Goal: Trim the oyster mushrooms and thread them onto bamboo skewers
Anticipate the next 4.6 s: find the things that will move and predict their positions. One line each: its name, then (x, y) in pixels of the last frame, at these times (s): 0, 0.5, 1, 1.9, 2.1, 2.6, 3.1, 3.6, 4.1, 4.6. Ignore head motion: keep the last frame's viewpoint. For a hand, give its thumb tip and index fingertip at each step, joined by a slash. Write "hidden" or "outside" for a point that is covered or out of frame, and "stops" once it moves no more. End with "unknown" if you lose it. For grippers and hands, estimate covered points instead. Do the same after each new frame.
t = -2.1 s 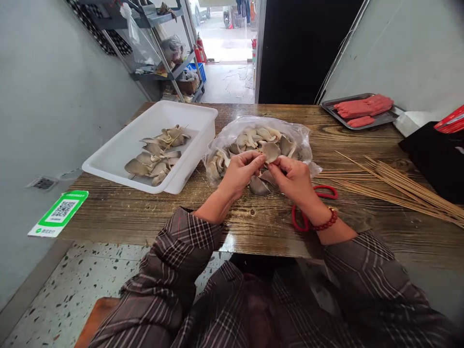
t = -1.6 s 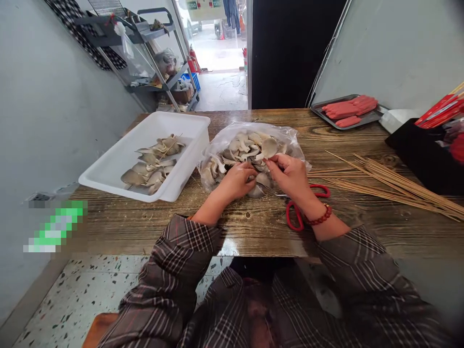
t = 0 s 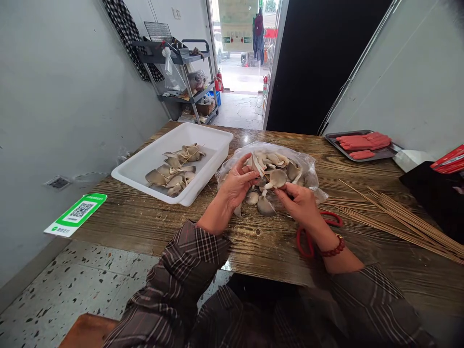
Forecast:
bamboo skewer with oyster mushrooms: (276, 179) (278, 177) (277, 177) (277, 178) (276, 179) (278, 178) (274, 175) (283, 171) (285, 169) (287, 168)
pale oyster mushroom piece: (257, 164) (258, 170) (258, 172) (259, 177) (259, 180) (262, 180) (260, 179) (271, 174) stops
large grey oyster mushroom: (265, 206) (265, 206) (265, 206) (265, 206) (265, 206) (265, 206) (265, 206) (265, 206) (268, 205) (266, 185)
left hand: (261, 172)/(254, 157) (260, 170)/(254, 162) (256, 167)/(249, 168) (263, 172)/(257, 171) (266, 176)/(260, 176) (268, 172)/(267, 175) (267, 173)/(263, 177) (267, 173)/(265, 178) (271, 194)/(269, 195) (259, 176)/(257, 177)
right hand: (275, 190)/(275, 199) (276, 189)/(274, 195) (275, 190)/(272, 195) (274, 189)/(273, 198) (274, 189)/(274, 199) (274, 186)/(273, 195) (273, 190)/(267, 189) (283, 181)/(278, 181) (285, 179)/(279, 181) (288, 178)/(283, 179)

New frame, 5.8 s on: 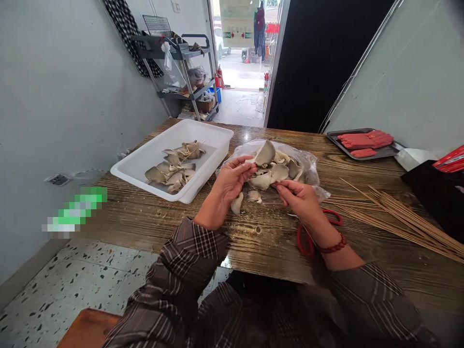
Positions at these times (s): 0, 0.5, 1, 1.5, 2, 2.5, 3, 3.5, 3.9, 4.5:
bamboo skewer with oyster mushrooms: (276, 175) (275, 175) (275, 175) (275, 175) (275, 176) (275, 174) (270, 172) (272, 174) (282, 167) (281, 169)
pale oyster mushroom piece: (261, 181) (260, 182) (260, 182) (261, 182) (261, 182) (262, 179) (258, 178) (260, 180) (271, 172) (268, 174)
large grey oyster mushroom: (264, 154) (262, 152) (265, 155) (267, 156) (269, 157) (270, 160) (264, 157) (269, 159) (285, 152) (283, 153)
left hand: (255, 163)/(252, 159) (254, 162)/(250, 162) (256, 161)/(252, 162) (258, 163)/(255, 164) (258, 168)/(260, 170) (262, 162)/(263, 166) (264, 164)/(260, 170) (269, 168)/(265, 172) (262, 176)/(264, 177) (256, 196)/(259, 197)
right hand: (276, 187)/(271, 191) (275, 188)/(271, 192) (275, 189)/(270, 191) (276, 188)/(271, 191) (275, 187)/(270, 191) (276, 186)/(271, 189) (272, 190)/(265, 186) (273, 189)/(266, 188) (285, 182)/(279, 178) (284, 183)/(278, 179)

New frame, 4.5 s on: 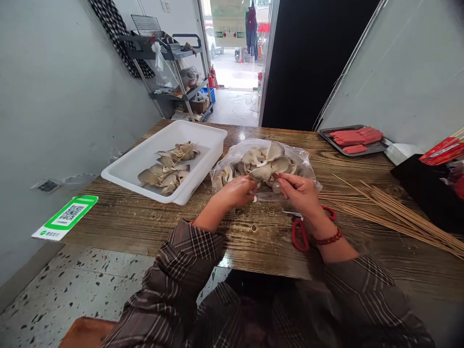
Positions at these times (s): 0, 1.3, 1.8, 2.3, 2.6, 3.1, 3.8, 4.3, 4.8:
bamboo skewer with oyster mushrooms: (274, 167) (264, 175) (263, 176) (262, 176) (263, 174) (260, 174) (268, 168) (272, 168) (273, 167)
pale oyster mushroom piece: (262, 173) (253, 183) (251, 184) (250, 185) (252, 184) (250, 183) hidden hidden hidden
large grey oyster mushroom: (275, 152) (261, 161) (260, 163) (259, 163) (262, 162) (260, 162) (273, 156) (276, 155) (277, 153)
small oyster mushroom piece: (253, 196) (239, 169) (241, 171) (242, 175) (247, 175) (244, 174) (255, 164) (259, 161) (260, 161)
tapered oyster mushroom piece: (231, 204) (231, 204) (231, 204) (231, 204) (231, 204) (231, 204) (231, 204) (234, 203) (248, 187)
left hand: (251, 195)/(255, 195) (246, 158)/(238, 162) (246, 162)/(239, 165) (251, 170)/(244, 172) (252, 167)/(251, 169) (252, 165)/(249, 172) (250, 164)/(252, 167) (237, 193)/(247, 197) (245, 179)/(251, 181)
right hand: (278, 181)/(272, 177) (270, 190)/(263, 188) (267, 191)/(262, 192) (265, 191)/(261, 195) (266, 188)/(261, 192) (265, 191)/(260, 188) (275, 183)/(269, 180) (277, 181)/(271, 177) (278, 180)/(271, 175)

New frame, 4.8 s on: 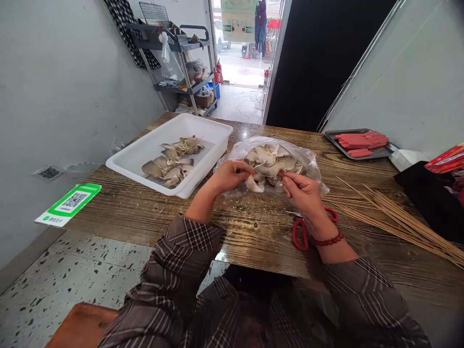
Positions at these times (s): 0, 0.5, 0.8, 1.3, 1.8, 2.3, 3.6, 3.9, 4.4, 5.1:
bamboo skewer with oyster mushrooms: (278, 165) (282, 163) (287, 161) (268, 169) (266, 171) (266, 171) (261, 169) (262, 169) (267, 172) (279, 166)
tapered oyster mushroom piece: (253, 184) (252, 163) (255, 157) (241, 159) (242, 161) (245, 164) (249, 172) (251, 174) (256, 178) hidden
left hand: (249, 176)/(255, 178) (250, 161)/(250, 159) (252, 158)/(247, 163) (246, 151)/(241, 156) (249, 154)/(244, 157) (250, 158)/(246, 162) (259, 160)/(258, 162) (259, 161)/(258, 166) (267, 167)/(265, 170) (255, 176)/(259, 175)
right hand: (282, 178)/(276, 173) (286, 175)/(281, 171) (291, 173)/(286, 169) (274, 188)/(267, 185) (273, 188)/(266, 185) (272, 188)/(266, 187) (268, 188)/(262, 185) (268, 188)/(260, 186) (271, 186)/(276, 202) (285, 178)/(286, 191)

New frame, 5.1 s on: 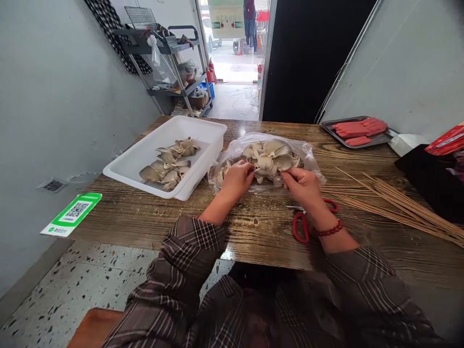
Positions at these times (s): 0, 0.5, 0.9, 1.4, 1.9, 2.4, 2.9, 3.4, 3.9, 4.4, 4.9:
bamboo skewer with oyster mushrooms: (275, 161) (273, 163) (271, 166) (265, 169) (264, 171) (264, 171) (264, 171) (263, 171) (263, 171) (278, 161) (276, 163)
grey oyster mushroom piece: hidden (250, 167) (234, 156) (238, 164) (238, 165) (237, 166) (240, 169) (246, 171) (244, 171) hidden hidden
left hand: (253, 173)/(257, 172) (249, 176)/(257, 173) (245, 160)/(239, 154) (244, 156)/(239, 150) (243, 154)/(240, 154) (243, 154)/(239, 155) (245, 158)/(240, 158) (251, 164)/(248, 165) (250, 158)/(249, 162) (243, 166)/(249, 165) (245, 170)/(249, 173)
right hand: (281, 173)/(284, 186) (279, 173)/(283, 188) (277, 176)/(282, 191) (273, 180)/(282, 194) (273, 181)/(282, 194) (273, 181)/(282, 194) (273, 181)/(280, 194) (270, 183)/(277, 197) (269, 183)/(277, 196) (284, 170)/(286, 181) (281, 172)/(285, 185)

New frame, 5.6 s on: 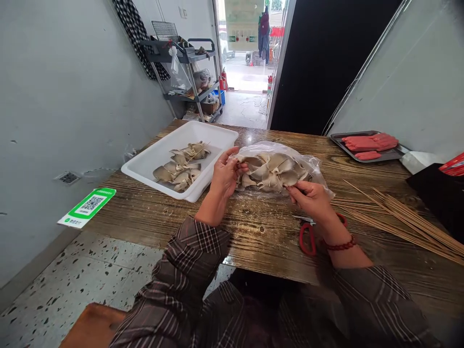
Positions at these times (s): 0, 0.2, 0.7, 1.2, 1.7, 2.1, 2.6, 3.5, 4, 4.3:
fan-shaped oyster mushroom: (251, 160) (253, 161) (253, 153) (260, 157) (260, 154) (259, 154) (261, 153) (259, 151) (261, 152) (257, 150)
left hand: (240, 157)/(240, 152) (244, 159)/(245, 153) (244, 153)/(242, 157) (250, 156)/(249, 161) (251, 159)/(250, 162) (252, 158)/(249, 161) (255, 160)/(252, 161) (257, 163)/(254, 165) (257, 161)/(252, 161) (253, 158)/(249, 160)

